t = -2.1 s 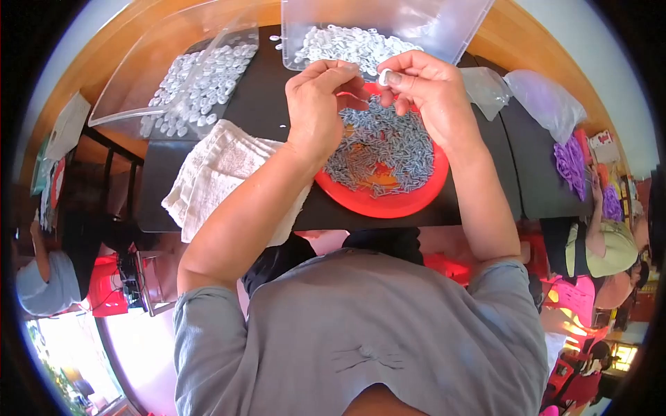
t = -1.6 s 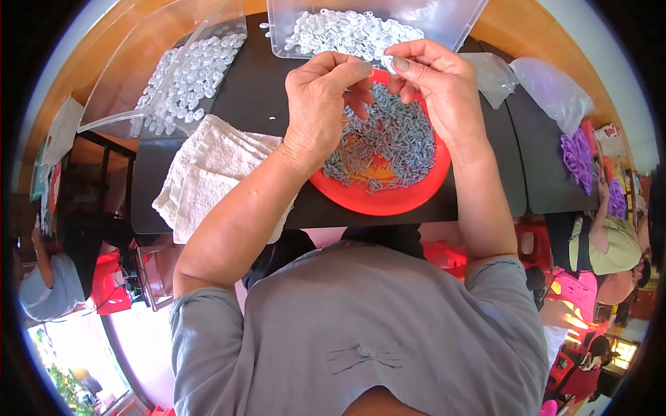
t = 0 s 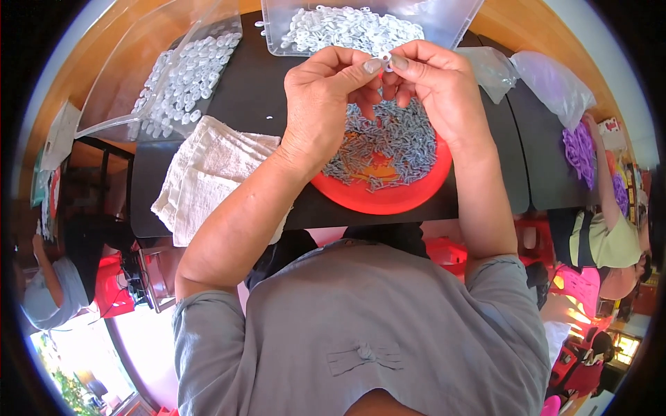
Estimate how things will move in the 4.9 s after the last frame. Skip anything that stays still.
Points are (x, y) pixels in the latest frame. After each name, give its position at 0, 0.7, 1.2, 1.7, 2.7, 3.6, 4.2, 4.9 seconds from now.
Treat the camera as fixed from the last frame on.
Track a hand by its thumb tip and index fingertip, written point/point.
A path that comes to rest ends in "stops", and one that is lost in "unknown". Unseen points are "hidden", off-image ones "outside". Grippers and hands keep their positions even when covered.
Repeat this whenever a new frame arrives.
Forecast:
white oval plastic shell: (386, 62) (387, 76) (387, 77) (385, 76) (383, 75) (378, 83) hidden hidden
left hand: (374, 60)/(373, 69) (399, 90)/(394, 69) (393, 85)/(393, 71) (394, 91)/(388, 67) (390, 90)/(384, 65) (390, 98)/(383, 78) outside (294, 94)/(293, 86)
right hand: (400, 59)/(387, 58) (401, 69)/(391, 82) (400, 70)/(395, 85) (401, 65)/(388, 76) (400, 64)/(387, 79) (393, 73)/(386, 92) (387, 74)/(393, 79) (373, 119)/(375, 112)

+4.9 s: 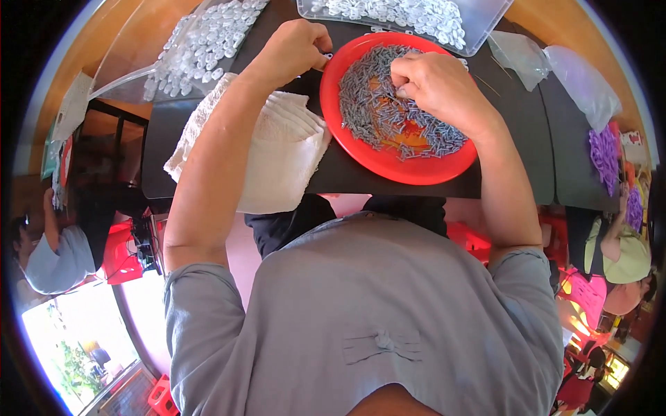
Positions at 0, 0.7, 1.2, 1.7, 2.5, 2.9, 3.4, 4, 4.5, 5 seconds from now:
small white plastic clip: (328, 56) hidden hidden (401, 59) (409, 41) (403, 34) stops
left hand: (323, 58)/(322, 50) (357, 44)/(360, 42) (403, 45)/(409, 56) (396, 44)/(400, 56) (404, 37)/(400, 37) (404, 37)/(402, 38) (395, 33)/(399, 35) (396, 38)/(397, 38) (396, 36)/(393, 37) (398, 39)/(399, 44)
right hand: (406, 88)/(408, 81) (418, 52)/(414, 52) (425, 45)/(414, 30) (417, 49)/(415, 42) (418, 37)/(409, 36) (414, 34)/(409, 32) (416, 31)/(411, 37) (404, 36)/(402, 42) (412, 43)/(406, 34) (419, 37)/(419, 32)

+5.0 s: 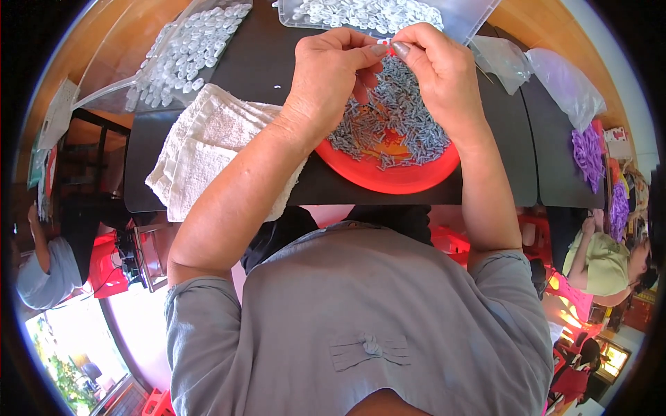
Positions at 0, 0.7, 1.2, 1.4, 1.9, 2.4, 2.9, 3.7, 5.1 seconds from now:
small white plastic clip: (382, 43) (379, 48) (375, 55) (376, 54) (380, 51) hidden hidden hidden hidden
left hand: (380, 47)/(381, 53) (382, 56)/(375, 63) (376, 59)/(374, 68) (374, 52)/(372, 62) (377, 51)/(375, 62) (373, 57)/(372, 67) (367, 57)/(366, 72) (367, 58)/(368, 67) (331, 21)/(341, 20)
right hand: (401, 44)/(401, 39) (397, 50)/(397, 45) (389, 55)/(388, 51) (389, 52)/(385, 48) (400, 52)/(394, 46) (392, 58)/(387, 52) (420, 23)/(421, 19) (387, 14)/(390, 10) (330, 67)/(323, 59)

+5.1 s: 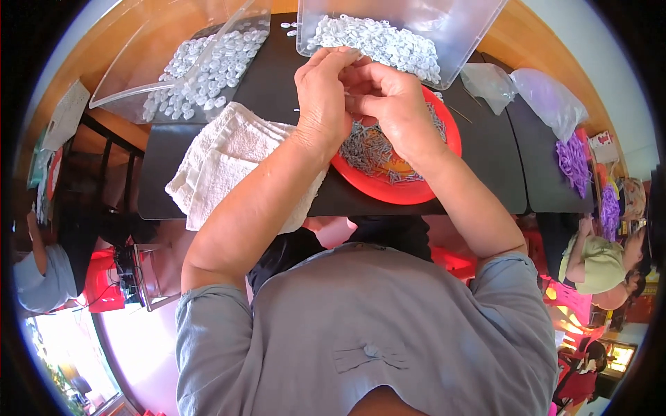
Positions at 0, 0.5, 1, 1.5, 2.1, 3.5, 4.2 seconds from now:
white oval plastic shell: hidden (397, 66) (392, 68) (384, 72) (401, 82) (401, 88) (355, 45)
left hand: (350, 54)/(357, 53) (364, 61)/(367, 63) (375, 69)/(377, 75) (379, 72)/(380, 79) (409, 92)/(403, 72) (412, 102)/(405, 80) (364, 48)/(352, 41)
right hand: (347, 94)/(341, 87) (400, 65)/(390, 61) (401, 66)/(392, 59) (396, 70)/(387, 64) (410, 71)/(404, 88) (411, 80)/(404, 96) (403, 78)/(400, 81)

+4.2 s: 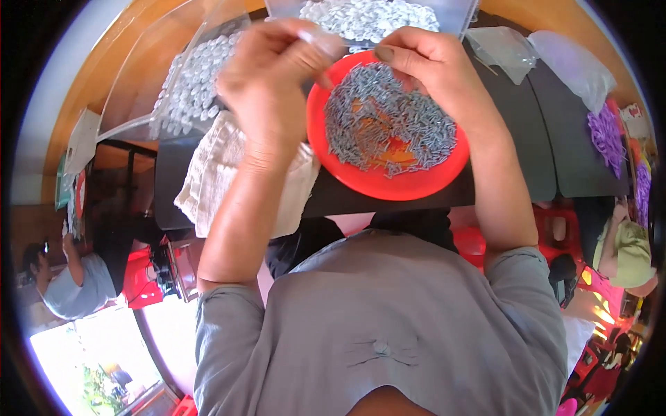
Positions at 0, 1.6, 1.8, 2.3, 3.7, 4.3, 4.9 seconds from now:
small white plastic clip: hidden (332, 77) (332, 75) (345, 58) (372, 59) (364, 54) (367, 56)
left hand: (319, 37)/(304, 33) (324, 76)/(333, 63) (327, 79)/(328, 73) (337, 57)/(336, 63) (369, 62)/(365, 64) (358, 56)/(365, 65) (360, 60)/(367, 68)
right hand: (384, 57)/(384, 61) (385, 92)/(388, 87) (382, 92)/(383, 87) (373, 63)/(371, 62) (381, 50)/(379, 45) (377, 49)/(374, 51) (380, 54)/(380, 60)

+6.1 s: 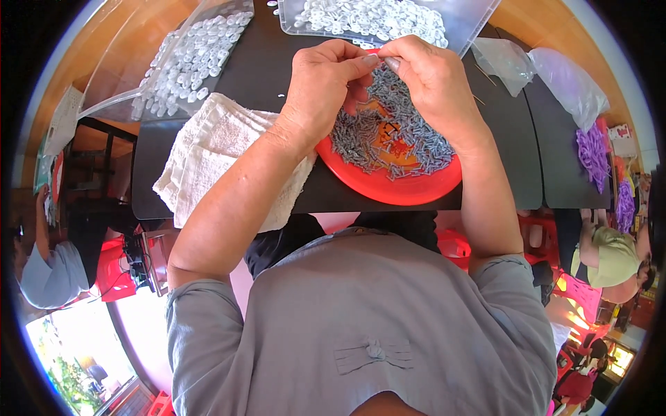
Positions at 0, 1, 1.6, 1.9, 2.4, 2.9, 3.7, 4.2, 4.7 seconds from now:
small white plastic clip: (379, 59) hidden hidden hidden hidden hidden hidden hidden (380, 33)
white oval plastic shell: hidden hidden hidden hidden hidden hidden (354, 65) (350, 78) (406, 35)
right hand: (398, 62)/(388, 51) (401, 30)/(401, 20) (393, 30)/(391, 28) (400, 23)/(394, 20) (377, 38)/(360, 34) (373, 32)/(369, 26) (362, 69)/(357, 60) (355, 81)/(349, 69) (420, 35)/(408, 36)

